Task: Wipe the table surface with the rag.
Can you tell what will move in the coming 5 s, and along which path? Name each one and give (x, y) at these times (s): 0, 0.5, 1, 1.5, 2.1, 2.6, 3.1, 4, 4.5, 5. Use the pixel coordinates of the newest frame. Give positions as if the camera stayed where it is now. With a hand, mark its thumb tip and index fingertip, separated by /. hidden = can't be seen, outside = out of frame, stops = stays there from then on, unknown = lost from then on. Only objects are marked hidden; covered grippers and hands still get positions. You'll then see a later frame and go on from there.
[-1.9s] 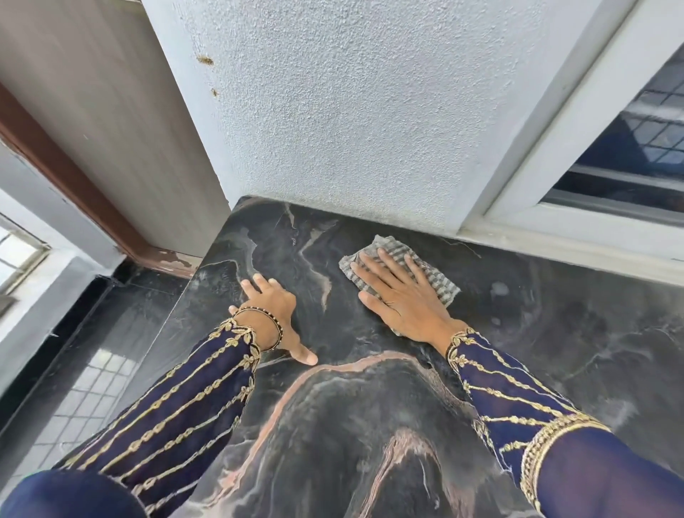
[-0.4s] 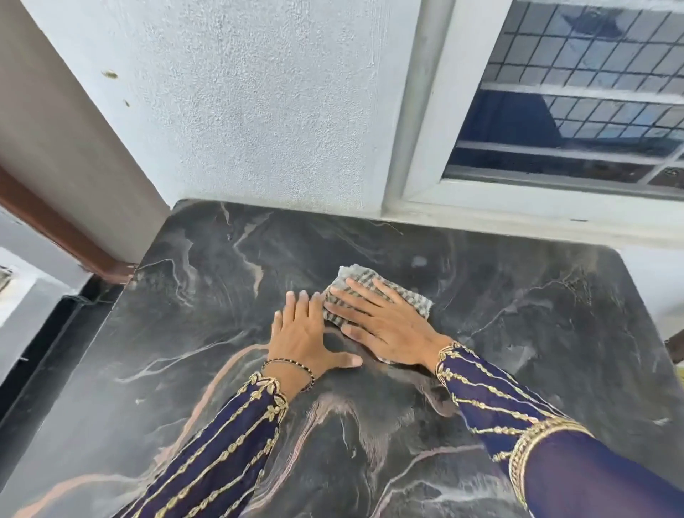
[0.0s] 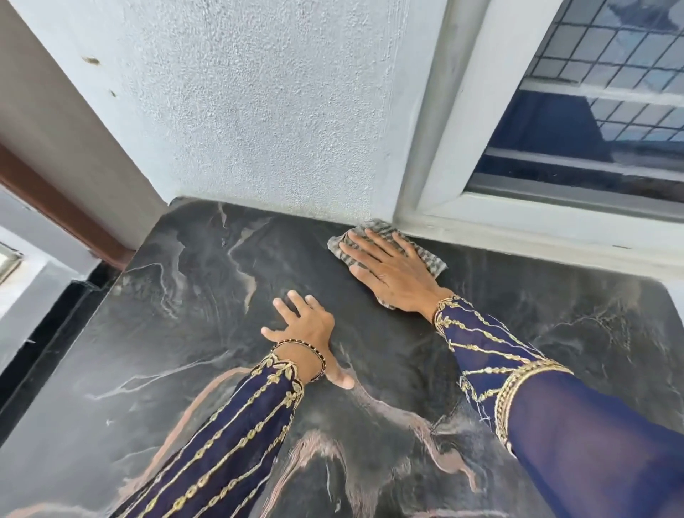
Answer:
grey checked rag: (387, 256) (460, 267) (413, 404) outside outside (494, 348) (490, 276) (561, 443) outside outside
left hand: (349, 388)/(304, 296) (347, 388)/(307, 300) (341, 430)/(333, 388) outside outside (477, 406)/(416, 313) (458, 398)/(407, 318) (472, 441)/(473, 384) outside outside
right hand: (358, 268)/(347, 240) (421, 272)/(418, 240) (369, 440)/(360, 388) outside outside (456, 358)/(442, 320) (455, 277)/(445, 249) (506, 456)/(498, 399) outside outside

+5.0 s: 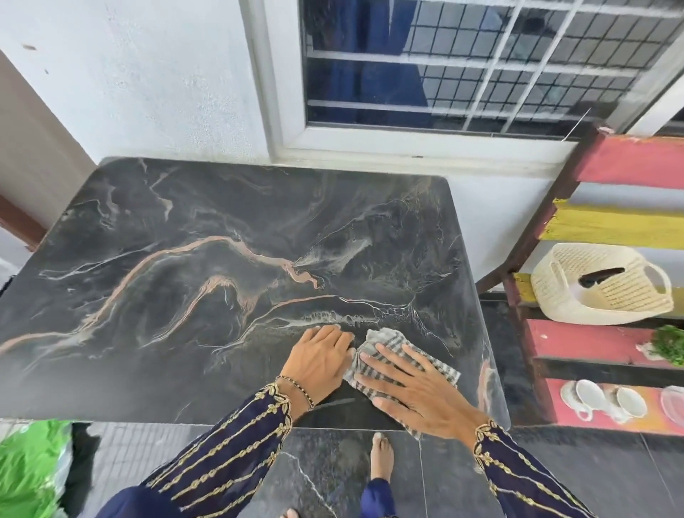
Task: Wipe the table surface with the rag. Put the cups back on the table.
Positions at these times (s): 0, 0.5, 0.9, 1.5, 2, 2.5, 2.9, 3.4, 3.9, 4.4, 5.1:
grey checked rag: (402, 368) (402, 278) (396, 222) (407, 203) (434, 219) (452, 317) (473, 400) (381, 421) (408, 387) (514, 352) (616, 299)
left hand: (351, 351)/(350, 344) (373, 255)/(372, 248) (391, 238)/(357, 190) (385, 244)/(356, 199) (386, 244)/(357, 200) (396, 315)/(392, 300) (365, 390)/(361, 368) (314, 410)/(309, 388) (364, 383)/(371, 373) (516, 336)/(524, 334) (605, 335)/(605, 336)
right hand: (378, 397)/(359, 368) (386, 276)/(372, 257) (384, 213)/(373, 197) (396, 188)/(389, 172) (417, 196)/(428, 183) (432, 298)/(448, 278) (448, 402)/(466, 372) (383, 444)/(369, 411) (450, 382)/(431, 363) (580, 331)/(549, 319) (682, 280)/(674, 277)

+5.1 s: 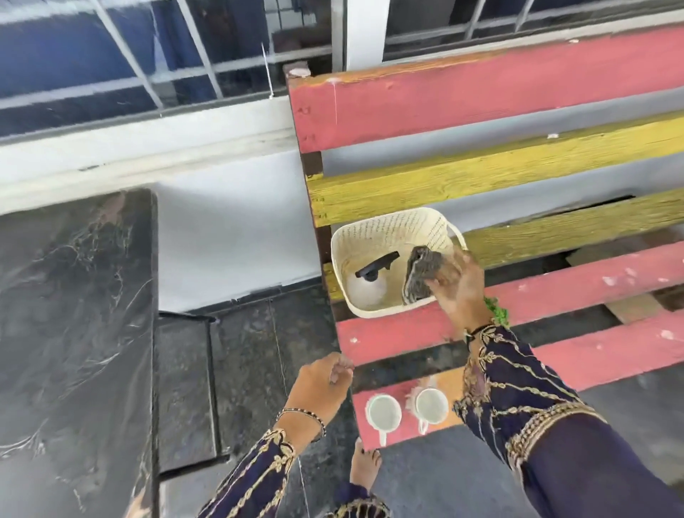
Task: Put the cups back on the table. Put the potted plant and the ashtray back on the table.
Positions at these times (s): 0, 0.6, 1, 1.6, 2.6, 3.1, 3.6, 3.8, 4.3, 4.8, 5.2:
grey checked rag: (422, 274) (405, 275) stops
white cup: (383, 414) (383, 414) (383, 413) (287, 396) outside outside outside stops
white cup: (429, 407) (429, 407) (424, 403) (335, 382) outside outside outside stops
left hand: (346, 369)/(354, 365) (372, 400)/(366, 386) (374, 402)/(373, 392) (265, 394)/(277, 379) outside outside outside outside outside (391, 385)/(386, 371) (472, 333)/(492, 301)
right hand: (452, 253)/(444, 251) (430, 355)/(428, 347) (416, 421)/(422, 382) (316, 410)/(331, 355) outside outside outside outside (3, 506)/(58, 427) (434, 407)/(449, 385) (476, 394)/(501, 355)

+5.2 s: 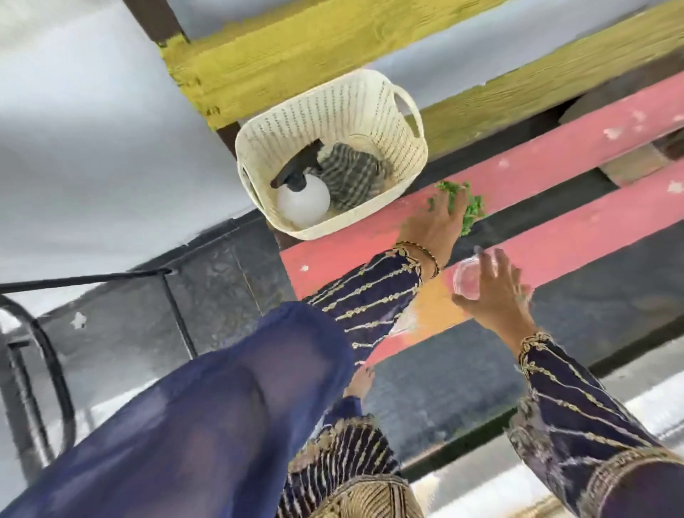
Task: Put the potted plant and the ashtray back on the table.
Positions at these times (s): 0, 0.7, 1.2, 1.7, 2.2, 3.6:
small green potted plant: (457, 208) (421, 251) (110, 385) outside outside outside
clear glass ashtray: (477, 278) (441, 297) (148, 451) outside outside outside
left hand: (437, 234)/(460, 188) (413, 257)/(425, 232) (36, 443)/(42, 377) outside outside outside
right hand: (451, 301)/(478, 252) (415, 316)/(435, 270) (162, 453)/(168, 355) outside outside outside

